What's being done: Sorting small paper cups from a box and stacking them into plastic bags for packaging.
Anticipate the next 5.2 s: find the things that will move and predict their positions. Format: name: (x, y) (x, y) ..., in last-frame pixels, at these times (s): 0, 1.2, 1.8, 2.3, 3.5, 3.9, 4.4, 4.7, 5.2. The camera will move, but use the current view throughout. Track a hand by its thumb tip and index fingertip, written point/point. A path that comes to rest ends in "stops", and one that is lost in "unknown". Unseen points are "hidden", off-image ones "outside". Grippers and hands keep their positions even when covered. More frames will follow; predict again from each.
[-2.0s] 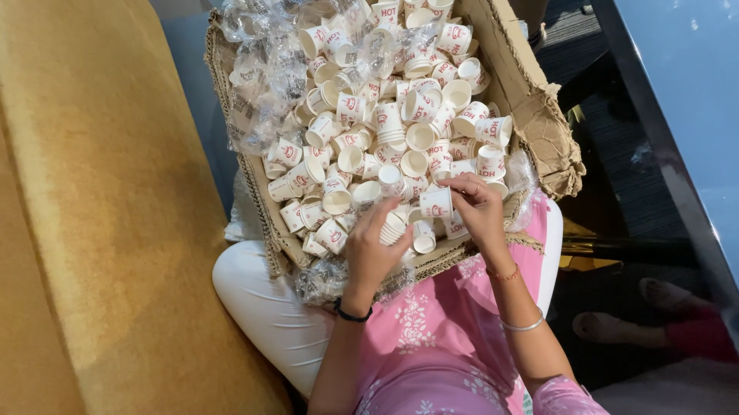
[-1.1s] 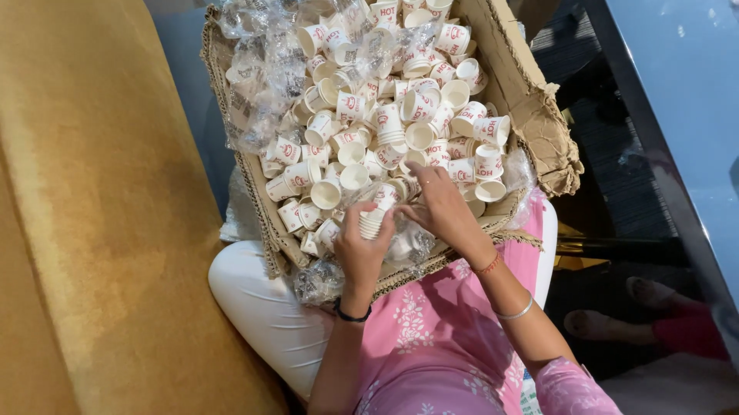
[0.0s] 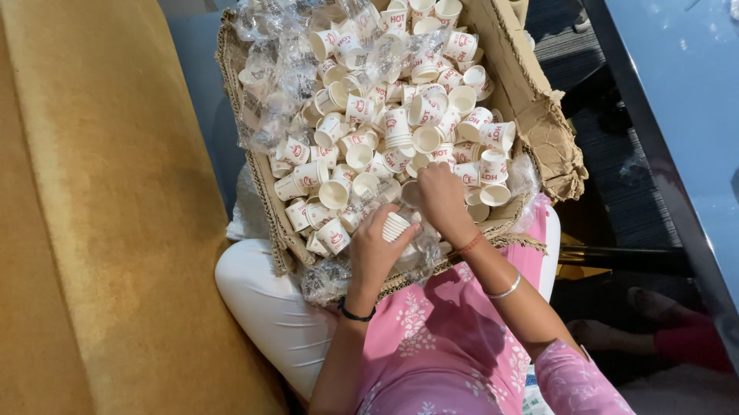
tall stack of paper cups: (396, 227) (421, 236) (420, 231) (422, 237) (417, 228) (421, 225) (419, 222) (419, 221) (419, 233)
left hand: (417, 227)/(396, 209) (432, 251)/(428, 205) (425, 247)/(421, 208) (435, 253)/(432, 207) (421, 246)/(418, 196) (426, 242)/(421, 205) (425, 239)/(418, 203) (423, 237)/(417, 202) (430, 244)/(426, 199)
right hand: (419, 187)/(426, 182) (447, 213)/(440, 206) (455, 208)/(449, 202) (456, 208)/(447, 202) (438, 237)/(429, 219) (470, 206)/(472, 190) (461, 195)/(468, 169) (460, 183)/(455, 166) (435, 212)/(431, 204)

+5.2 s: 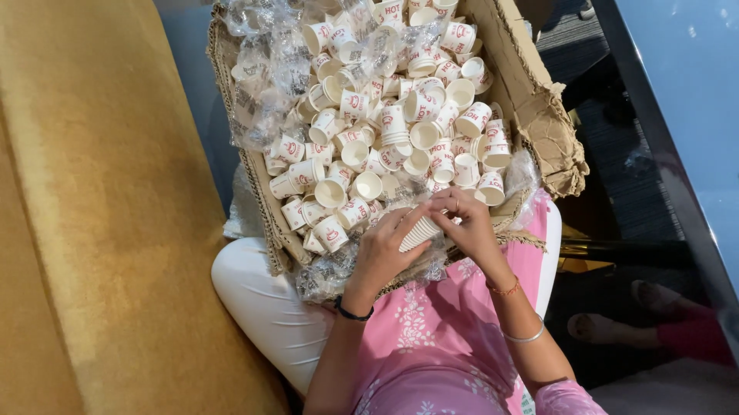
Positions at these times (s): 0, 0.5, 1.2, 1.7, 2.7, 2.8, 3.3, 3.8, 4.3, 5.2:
short stack of paper cups: (394, 124) (393, 122) (460, 210) (459, 203) (455, 220) (453, 223) (455, 223) (455, 219) hidden hidden
left hand: (429, 244)/(424, 199) (424, 242)/(417, 203) (416, 243)/(410, 197) (419, 244)/(425, 205) (425, 253)/(433, 208) (424, 253)/(435, 209) (420, 250)/(436, 210) (419, 244)/(432, 209) (423, 244)/(439, 211) (423, 242)/(422, 201)
right hand: (434, 212)/(429, 204) (392, 151)/(379, 125) (473, 200)/(469, 194) (470, 199)/(465, 182) (455, 206)/(451, 202) (453, 209)/(448, 205) (460, 209)/(457, 206) (464, 205)/(461, 200) (448, 180)/(452, 159) (445, 224)/(443, 185)

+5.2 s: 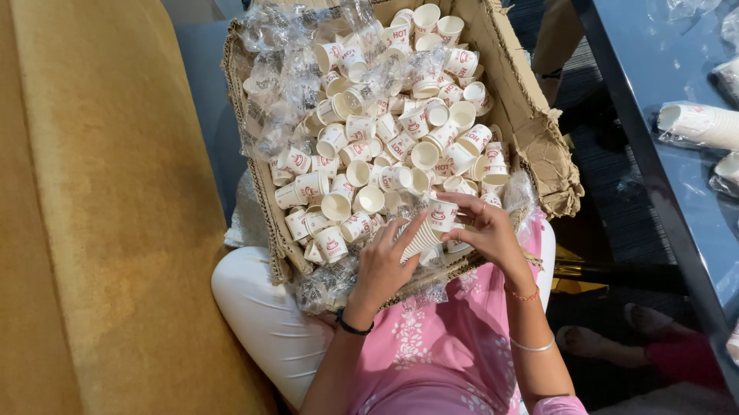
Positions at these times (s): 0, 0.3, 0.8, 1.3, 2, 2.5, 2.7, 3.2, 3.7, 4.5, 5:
tall stack of paper cups: (418, 237) (419, 234) (416, 230) (407, 223) (403, 219) (450, 269) (468, 264) (532, 246) (526, 297) (492, 284) (488, 293)
clear plastic sleeve bag: hidden hidden hidden hidden (410, 222) (410, 222) (410, 222) (417, 227) (402, 199) (411, 202) (434, 196)
small paper cup: hidden hidden (459, 160) (428, 195) (415, 192) hidden hidden hidden hidden hidden hidden
left hand: (422, 253)/(423, 211) (423, 252)/(421, 209) (416, 249)/(417, 208) (407, 242)/(397, 197) (404, 238)/(386, 195) (442, 269)/(468, 269) (419, 256)/(396, 219) (387, 180)/(386, 180) (467, 215)/(470, 202) (443, 231)/(443, 221) (445, 248)/(447, 231)
right hand: (445, 235)/(443, 197) (444, 235)/(435, 225) (460, 185)/(455, 172) (445, 195)/(430, 185) (433, 206)/(431, 198) (467, 265)/(438, 239) (501, 253)/(462, 236) (561, 254)/(535, 220) (549, 277)/(513, 259) (520, 294)/(488, 253) (515, 296)/(482, 263)

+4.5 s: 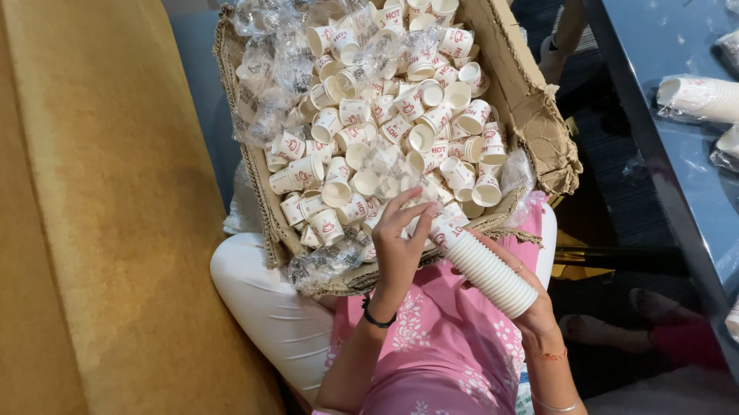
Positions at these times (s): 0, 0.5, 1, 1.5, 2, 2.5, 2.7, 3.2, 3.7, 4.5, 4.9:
tall stack of paper cups: (483, 265) (479, 275) (483, 259) (471, 250) (466, 240) (435, 234) (441, 225) (434, 208) (456, 213) (663, 228) outside
clear plastic sleeve bag: (398, 184) (422, 179) (430, 192) (439, 194) (446, 207) (435, 234) (441, 225) (434, 208) (457, 214) (663, 229) outside
left hand: (431, 213)/(431, 203) (435, 230)/(435, 213) (453, 243)/(446, 238) (454, 253)/(448, 249) (460, 260)/(455, 256) (500, 304)/(493, 305) (492, 309)/(479, 287) (434, 242)/(437, 209) (453, 262)/(461, 233) (406, 259)/(394, 234) (436, 271)/(440, 264)
right hand: (509, 273)/(479, 234) (506, 276)/(473, 245) (493, 262)/(488, 234) (471, 267)/(479, 233) (479, 259)/(486, 251) (468, 255)/(481, 237) (461, 252)/(478, 237) (464, 271)/(460, 254) (467, 256)/(482, 248) (588, 236)/(671, 241) (736, 206)/outside

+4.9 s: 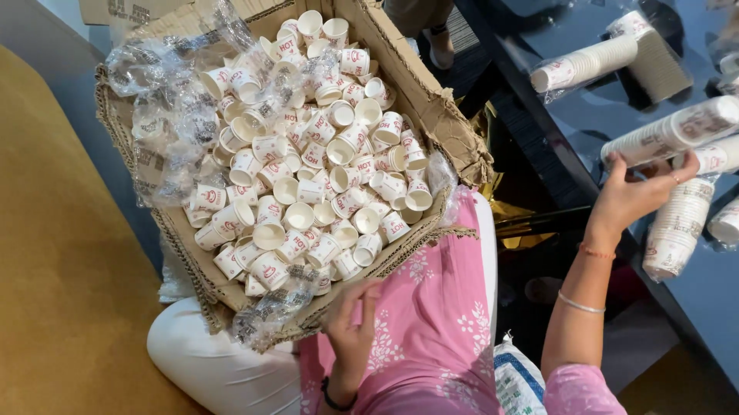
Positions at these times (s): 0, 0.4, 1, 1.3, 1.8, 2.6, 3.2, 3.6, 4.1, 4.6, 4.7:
tall stack of paper cups: (672, 131) (671, 110) hidden hidden hidden hidden hidden hidden hidden hidden hidden
clear plastic sleeve bag: (672, 131) (671, 110) hidden hidden hidden hidden hidden hidden hidden hidden hidden
stack of nested paper cups: (224, 226) (224, 226) (224, 226) (224, 226) (257, 219) (281, 240) (341, 230) (362, 234) (369, 238) stops
left hand: (376, 290)/(378, 282) (528, 362)/(509, 306) (416, 320)/(382, 269) (270, 248)/(209, 236) (244, 205)/(218, 201) (265, 220)/(291, 199) (366, 251)/(347, 202) (356, 244)/(352, 200) (352, 249)/(356, 218) (360, 256)/(350, 222) (367, 262)/(355, 224)
right hand: (616, 164)/(693, 152) (525, 187)/(584, 175) (368, 253)/(358, 243) (336, 226)/(320, 217) (314, 217)/(295, 206) (383, 179)/(370, 177) (382, 223)/(377, 210) (373, 222)/(372, 208) (375, 233)/(369, 223) stops

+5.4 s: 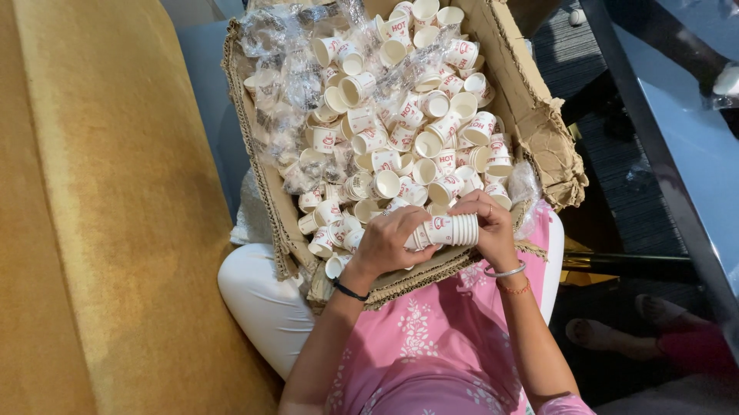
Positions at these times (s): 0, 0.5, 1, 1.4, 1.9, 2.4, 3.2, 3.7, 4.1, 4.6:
stack of nested paper cups: (442, 232) (444, 233) (443, 233) (442, 234) (443, 234) (437, 234) (421, 229) (432, 228) (432, 229) (429, 233)
left hand: (436, 247)/(429, 214) (439, 251)/(423, 214) (441, 251)/(429, 218) (439, 249)/(442, 221) (439, 249)/(430, 219) (439, 249)/(427, 217) (439, 244)/(428, 213) (438, 246)/(442, 207) (437, 246)/(440, 208) (433, 252)/(450, 213)
right hand: (452, 225)/(452, 215) (451, 228)/(453, 217) (453, 228)/(453, 219) (451, 230)/(452, 218) (453, 227)/(453, 216) (457, 221)/(461, 205) (461, 190)/(467, 185) (462, 208)/(456, 203) (459, 215)/(442, 200) (445, 226)/(441, 219)

